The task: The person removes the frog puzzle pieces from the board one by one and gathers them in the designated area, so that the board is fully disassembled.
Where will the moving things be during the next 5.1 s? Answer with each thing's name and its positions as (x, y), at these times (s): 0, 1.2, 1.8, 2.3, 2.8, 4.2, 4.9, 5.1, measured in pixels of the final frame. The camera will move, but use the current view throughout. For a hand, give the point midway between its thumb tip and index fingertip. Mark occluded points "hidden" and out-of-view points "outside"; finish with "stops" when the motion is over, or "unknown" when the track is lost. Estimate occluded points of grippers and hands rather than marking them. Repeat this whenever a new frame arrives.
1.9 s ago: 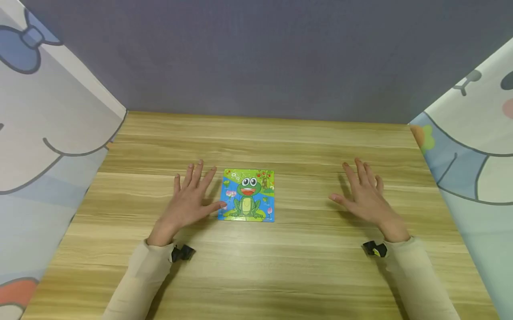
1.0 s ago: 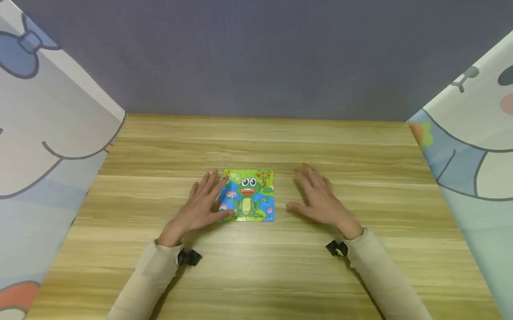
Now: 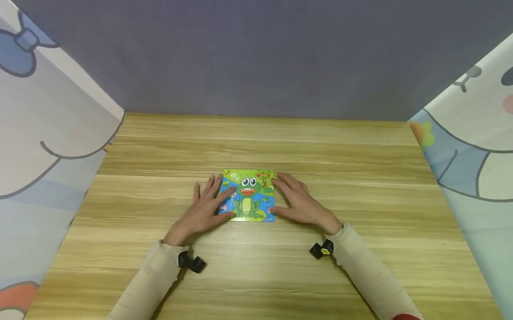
frog puzzle board: (248, 196) (260, 198) stops
green and blue puzzle piece with white flowers: (234, 180) (246, 182) (246, 182) (246, 182) (246, 182) (246, 181) (248, 180) (251, 179)
puzzle piece with frog eyes: (249, 180) (260, 183) stops
left hand: (233, 203) (247, 206) (246, 212) (246, 212) unknown
right hand: (270, 197) (259, 185) (250, 180) (248, 184) (247, 185) (251, 181) (252, 177) (253, 175)

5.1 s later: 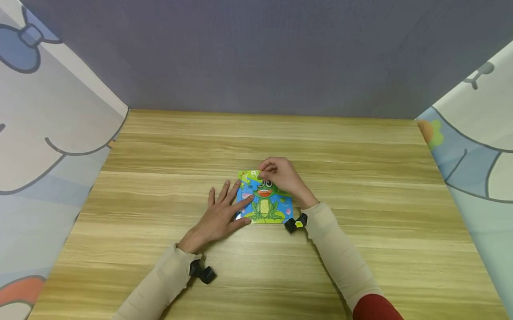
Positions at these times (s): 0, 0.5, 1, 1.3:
green and blue puzzle piece with white flowers: (255, 178) (263, 176) (277, 175) (286, 174)
right hand: (257, 174) (265, 171) (281, 169) (292, 168)

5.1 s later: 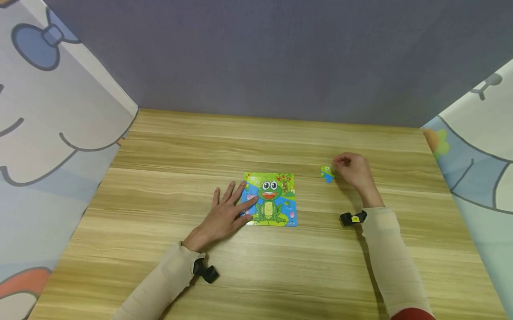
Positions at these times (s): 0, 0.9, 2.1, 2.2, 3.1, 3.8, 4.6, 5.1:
right hand: (337, 163) (307, 163) (268, 176) (266, 178) (258, 186) (260, 183) (268, 179) (273, 178)

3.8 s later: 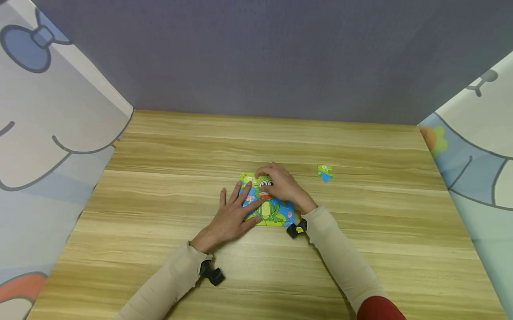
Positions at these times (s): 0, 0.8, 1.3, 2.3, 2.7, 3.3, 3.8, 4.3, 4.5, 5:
puzzle piece with frog eyes: (265, 181) (267, 182) (267, 182) (286, 177) (298, 176) (319, 173) (333, 173) (344, 174) (347, 175) (349, 175)
right hand: (256, 183) (265, 179) (270, 178) (290, 169) (304, 168) (328, 166) (343, 167) (352, 168) (355, 168) (358, 168)

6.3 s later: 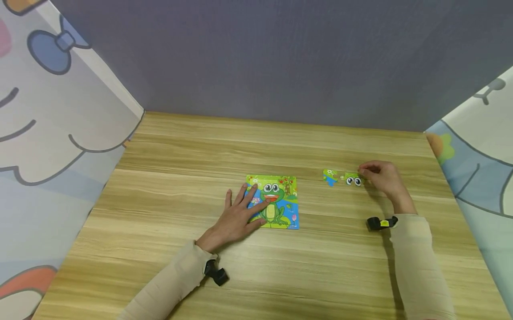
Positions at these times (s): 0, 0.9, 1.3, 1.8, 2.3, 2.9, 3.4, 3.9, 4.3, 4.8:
right hand: (365, 169) (338, 165) (318, 166) (299, 173) (286, 182) (279, 190) (278, 195) (279, 195) (279, 194) (280, 188)

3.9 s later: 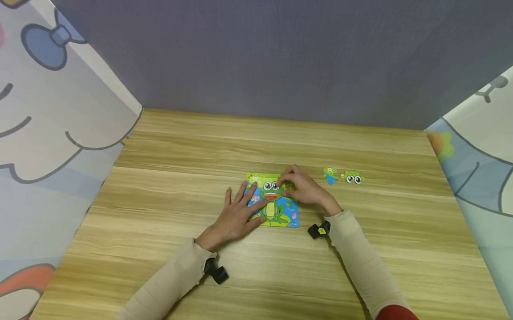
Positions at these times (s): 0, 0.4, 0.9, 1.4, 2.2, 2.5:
right hand: (279, 193) (279, 193) (280, 187) (282, 187) (288, 182) (290, 180)

